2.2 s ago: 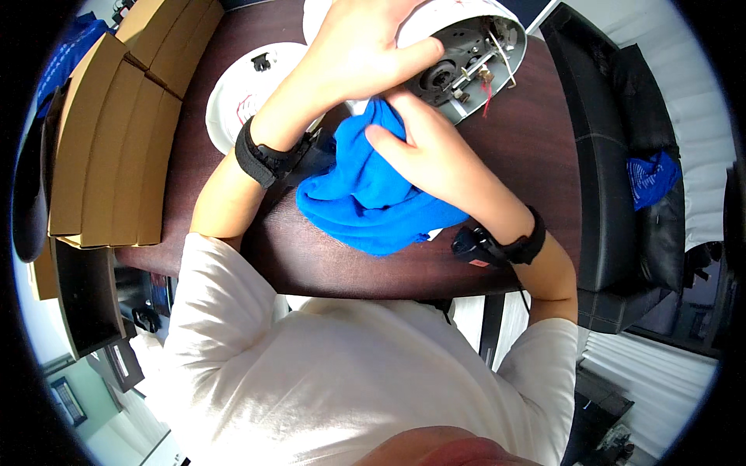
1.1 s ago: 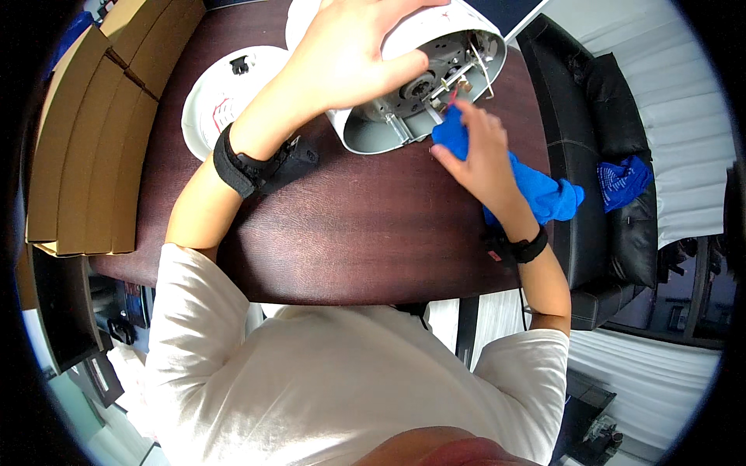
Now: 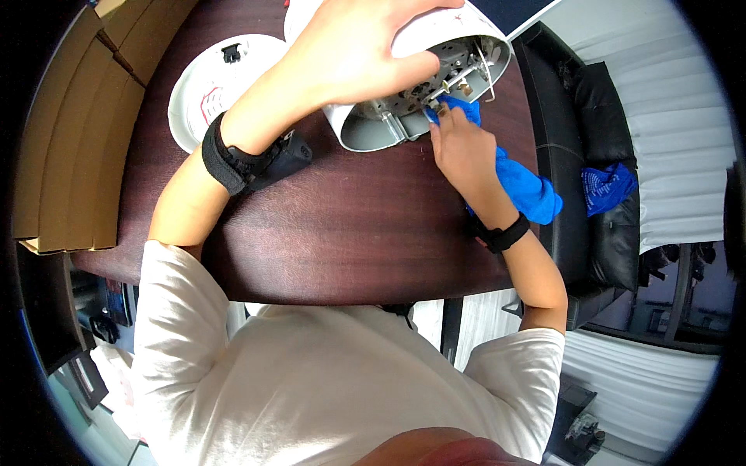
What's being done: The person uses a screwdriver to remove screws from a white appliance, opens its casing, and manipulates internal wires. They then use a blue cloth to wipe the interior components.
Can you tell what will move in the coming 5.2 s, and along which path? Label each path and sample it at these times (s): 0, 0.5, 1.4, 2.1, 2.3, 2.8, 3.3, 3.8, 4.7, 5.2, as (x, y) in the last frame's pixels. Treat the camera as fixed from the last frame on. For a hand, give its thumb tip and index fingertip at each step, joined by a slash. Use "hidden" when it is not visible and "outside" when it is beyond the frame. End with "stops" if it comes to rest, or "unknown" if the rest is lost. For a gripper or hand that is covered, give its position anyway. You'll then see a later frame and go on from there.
white rice cooker body: (408, 65) (404, 58) (411, 65) (405, 59) (410, 54) (404, 47) (408, 47) (433, 68) (432, 58) (436, 67)
blue cloth: (516, 181) (496, 177) (498, 164) (452, 196) (404, 216) (425, 148) (401, 171) (426, 183) (481, 119) (472, 122)
left hand: (425, 59)/outside (428, 60)/outside (431, 59)/outside (430, 64)/(466, 8) (458, 57)/(470, 14) (411, 68)/(451, 12) (398, 86)/(460, 15) (416, 87)/(480, 22) (402, 44)/outside (416, 70)/(476, 11)
right hand: (433, 125)/(444, 116) (462, 112)/(463, 107) (396, 139)/(404, 139) (351, 172)/(352, 154) (365, 134)/(367, 146) (527, 58)/(506, 52) (441, 67)/(423, 51) (491, 168)/(474, 144) (412, 80)/(436, 49) (403, 126)/(414, 94)

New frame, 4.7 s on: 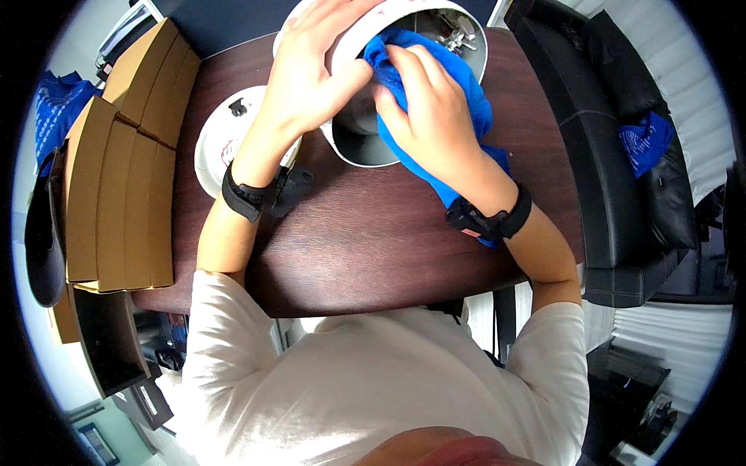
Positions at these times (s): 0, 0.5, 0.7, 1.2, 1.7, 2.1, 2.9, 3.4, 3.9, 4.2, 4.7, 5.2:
white rice cooker body: (385, 64) (391, 70) (394, 68) (395, 71) (393, 82) (394, 82) (391, 86) (389, 89) stops
blue cloth: (457, 105) (455, 110) (461, 134) (460, 143) (507, 157) (465, 156) (453, 168) (458, 177) (450, 179) (455, 177) (454, 178) (448, 179)
left hand: (353, 62)/outside (373, 80)/(406, 4) (374, 80)/(408, 6) (376, 85)/(409, 8) (388, 92)/(401, 3) stops
right hand: (380, 89)/(388, 54) (392, 133)/(391, 101) (380, 150)/(377, 122) (377, 172)/(378, 156) (587, 139)/(588, 134) (424, 161)/(421, 134) (426, 150)/(416, 130) (462, 139)/(455, 134) (431, 142)/(428, 160) (406, 153)/(420, 155) (443, 146)/(460, 146) (420, 148)/(442, 145)

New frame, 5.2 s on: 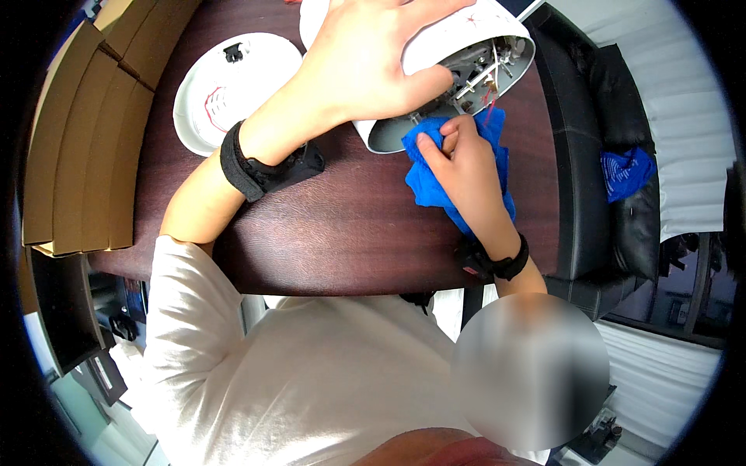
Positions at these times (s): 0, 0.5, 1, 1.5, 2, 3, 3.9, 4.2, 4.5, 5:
white rice cooker body: (424, 63) (421, 60) (421, 61) (421, 62) (422, 58) (408, 36) (401, 41) (403, 43) (408, 42) (418, 58)
blue cloth: (449, 169) (480, 165) (461, 167) (477, 157) (500, 170) (507, 161) (512, 156) (518, 158) (501, 162) (515, 158)
left hand: (434, 68)/outside (437, 71)/outside (438, 71)/outside (434, 70)/outside (423, 53)/outside outside (389, 21)/outside (391, 22)/outside (394, 16)/outside (418, 53)/outside
right hand: (427, 132)/(449, 134) (409, 127)/(435, 133) (425, 152)/(450, 153) (425, 146)/(440, 143) (565, 128)/(551, 129) (444, 82)/(426, 85) (478, 56)/(472, 36) (482, 59)/(476, 38) (457, 90)/(453, 76) (561, 139)/(552, 118)

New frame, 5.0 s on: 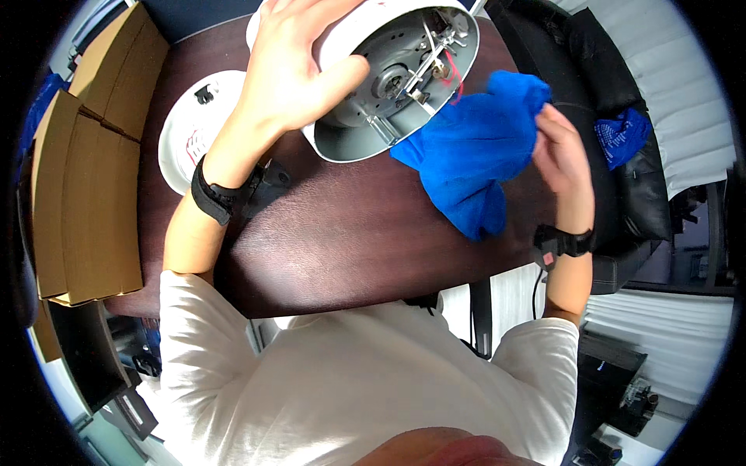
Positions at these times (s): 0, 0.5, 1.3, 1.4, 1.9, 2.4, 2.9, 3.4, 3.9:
white rice cooker body: (373, 65) (369, 63) (366, 55) (366, 58) (368, 56) (378, 46) (345, 46) (322, 41) (330, 45)
blue cloth: (476, 146) (556, 131) (489, 142) stops
gray-handled screwdriver: hidden hidden (420, 125) (419, 126) (445, 151) (451, 154) stops
left hand: (352, 66)/outside (328, 53)/outside (329, 36)/outside (318, 44)/outside (331, 52)/outside (360, 67)/(413, 0) (307, 74)/outside (240, 79)/(251, 18) (205, 170)/(197, 158)
right hand: (535, 114)/(522, 96) (645, 67)/(634, 53) (408, 139)/(434, 128) (407, 127)/(419, 110) (458, 177)/(483, 181) (463, 115)/(467, 122) (424, 90)/(438, 108) (403, 86)/(423, 102) (412, 99)/(435, 110)

